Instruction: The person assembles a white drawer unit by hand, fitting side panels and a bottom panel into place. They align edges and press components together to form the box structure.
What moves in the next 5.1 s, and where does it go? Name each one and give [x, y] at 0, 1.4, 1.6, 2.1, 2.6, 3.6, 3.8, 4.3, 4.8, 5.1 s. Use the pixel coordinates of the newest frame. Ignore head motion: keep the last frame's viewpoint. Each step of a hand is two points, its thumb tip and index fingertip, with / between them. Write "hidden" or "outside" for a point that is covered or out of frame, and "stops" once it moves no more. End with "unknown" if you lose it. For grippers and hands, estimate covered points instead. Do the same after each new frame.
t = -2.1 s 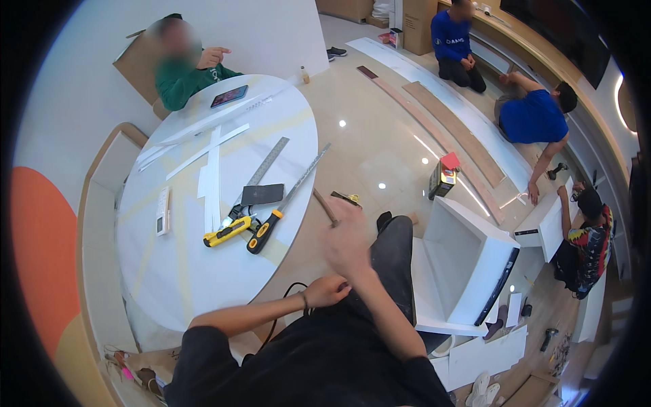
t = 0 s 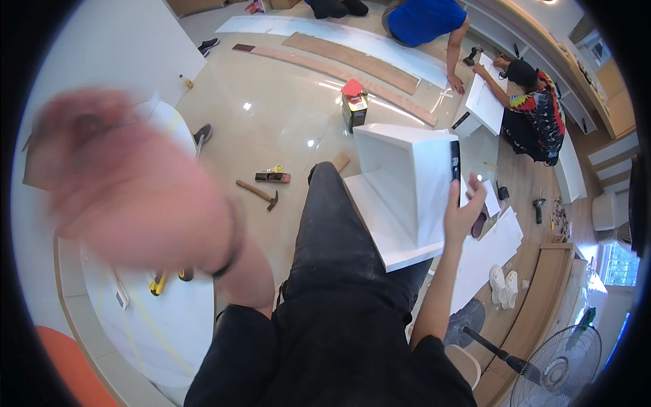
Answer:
white drawer with plywood front: [405, 193] [405, 193] [402, 189] [408, 192] [408, 186] [366, 201] [360, 204] [367, 176] [375, 178] [376, 181]
left hand: [145, 120]/[167, 82] [382, 175]/[376, 159] [372, 195]/[359, 187] [378, 211]/[372, 222] [374, 205]/[373, 211] [376, 268]/[362, 252] [388, 258]/[370, 247] [399, 230]/[378, 233] [375, 236]/[359, 239] [242, 165]/[234, 167]
right hand: [457, 183]/[474, 175] [408, 141]/[410, 138] [406, 147]/[405, 145] [396, 147]/[389, 132] [428, 144]/[415, 126] [467, 192]/[455, 157] [460, 191]/[455, 165] [302, 168]/[286, 146] [306, 171]/[295, 143] [300, 163]/[288, 136]

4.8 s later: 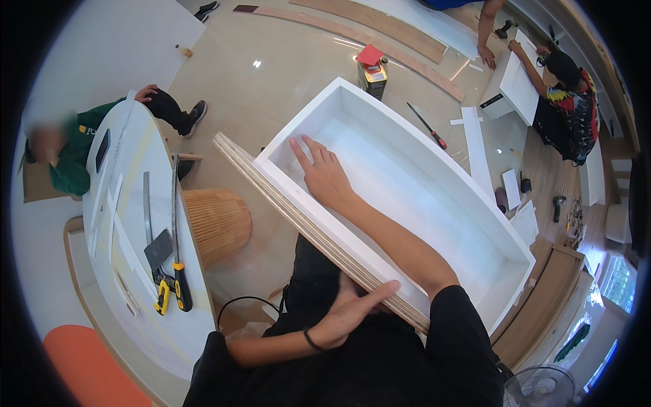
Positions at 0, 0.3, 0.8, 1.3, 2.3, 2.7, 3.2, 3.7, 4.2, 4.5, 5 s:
white drawer with plywood front: [392, 201] [392, 203] [391, 200] [388, 198] [416, 237] [434, 255] [444, 256] [449, 263] [458, 288] [466, 278] [496, 295]
left hand: [382, 279]/[366, 267] [226, 187]/[220, 182] [233, 139]/[229, 133] [233, 138]/[231, 135] [228, 147]/[219, 146] [221, 134]/[217, 135] [217, 128]/[215, 130] [212, 125]/[215, 128] [219, 119]/[200, 110] [452, 315]/[470, 288] [461, 316]/[451, 291]
right hand: [310, 170]/[295, 139] [302, 162]/[286, 133] [292, 171]/[274, 153] [291, 172]/[273, 153] [507, 213]/[509, 205] [513, 290]/[518, 283] [519, 261]/[525, 256] [513, 275]/[531, 255] [483, 321]/[514, 280] [497, 309]/[513, 276] [513, 233]/[517, 221]

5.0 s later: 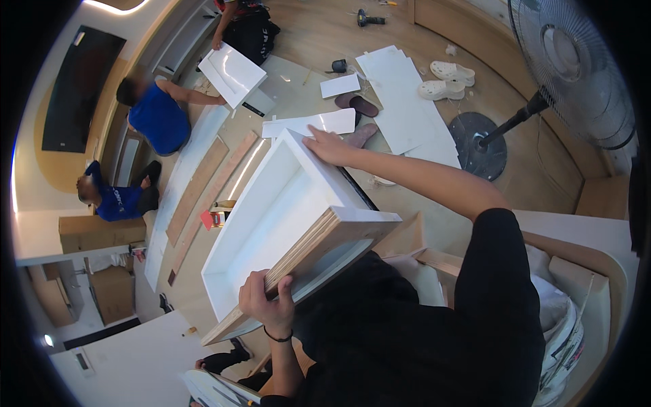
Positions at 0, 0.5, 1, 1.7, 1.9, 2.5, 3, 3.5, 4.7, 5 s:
white drawer with plywood front: [287, 224] [292, 218] [283, 220] [286, 226] [293, 231] [306, 232] [306, 228] [309, 225] [238, 277] [228, 294]
left hand: [291, 273]/[268, 277] [258, 289]/[253, 285] [270, 290]/[259, 290] [297, 297]/[276, 290] [321, 306]/[290, 295] [317, 316]/[291, 298] [312, 316]/[288, 297] [304, 310]/[282, 291] [285, 271]/[269, 279] [289, 264]/[274, 263]
right hand: [303, 143]/[306, 128] [311, 153]/[303, 131] [329, 180]/[302, 165] [384, 244]/[367, 233] [404, 246]/[387, 231] [435, 241]/[412, 234] [405, 239]/[399, 236] [383, 246]/[377, 246] [344, 226]/[340, 209] [273, 277]/[259, 253]

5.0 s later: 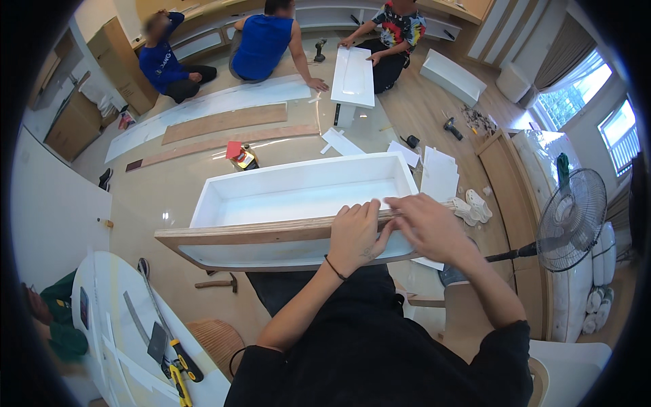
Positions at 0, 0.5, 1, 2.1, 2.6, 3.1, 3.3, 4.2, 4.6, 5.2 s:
left hand: [390, 222]/[375, 214] [190, 251]/[175, 246] [185, 247]/[175, 247] unknown
right hand: [395, 218]/[394, 196] [355, 223]/[373, 210] [358, 220]/[371, 208] [355, 219]/[368, 205] [354, 218]/[367, 205] [348, 216]/[357, 202] [342, 218]/[358, 209] stops

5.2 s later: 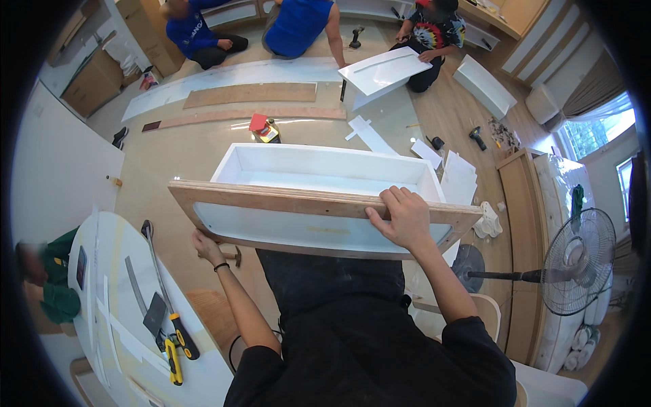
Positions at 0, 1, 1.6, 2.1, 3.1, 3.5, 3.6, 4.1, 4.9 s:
white drawer with plywood front: [323, 200] [298, 215] [298, 212] [312, 207] [383, 50] [399, 115] [393, 142] [406, 169] [399, 192]
left hand: [194, 229]/[199, 227] [209, 237]/[213, 238] [225, 239]/[231, 240] [238, 228]/[239, 223] unknown
right hand: [370, 211]/[386, 204] [378, 206]/[393, 200] [360, 212]/[378, 194] [352, 208]/[371, 187] [431, 132]/[440, 126] [400, 202]/[394, 189] [401, 225]/[392, 208] [395, 241]/[382, 223] [379, 261]/[370, 250]

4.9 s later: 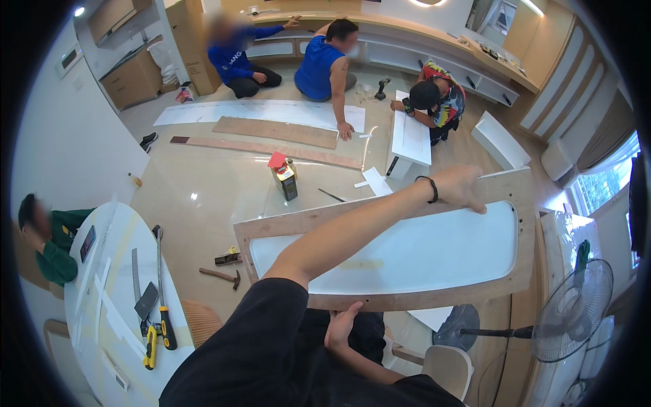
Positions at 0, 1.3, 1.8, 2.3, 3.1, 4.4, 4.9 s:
white drawer with plywood front: [387, 242] [357, 262] [351, 263] [330, 250] [321, 250] [323, 248] [340, 249]
left hand: [479, 215]/[473, 185] [442, 256]/[436, 223] [217, 223]/[226, 232] [202, 217]/[206, 229] [186, 243]/[194, 252] [211, 250]/[210, 249] [219, 237]/[216, 235]
right hand: [361, 304]/[357, 294] [506, 239]/[501, 252] [506, 248]/[500, 257] [496, 258]/[485, 269] [489, 259]/[485, 263] [311, 274]/[322, 262] [307, 276]/[320, 267]

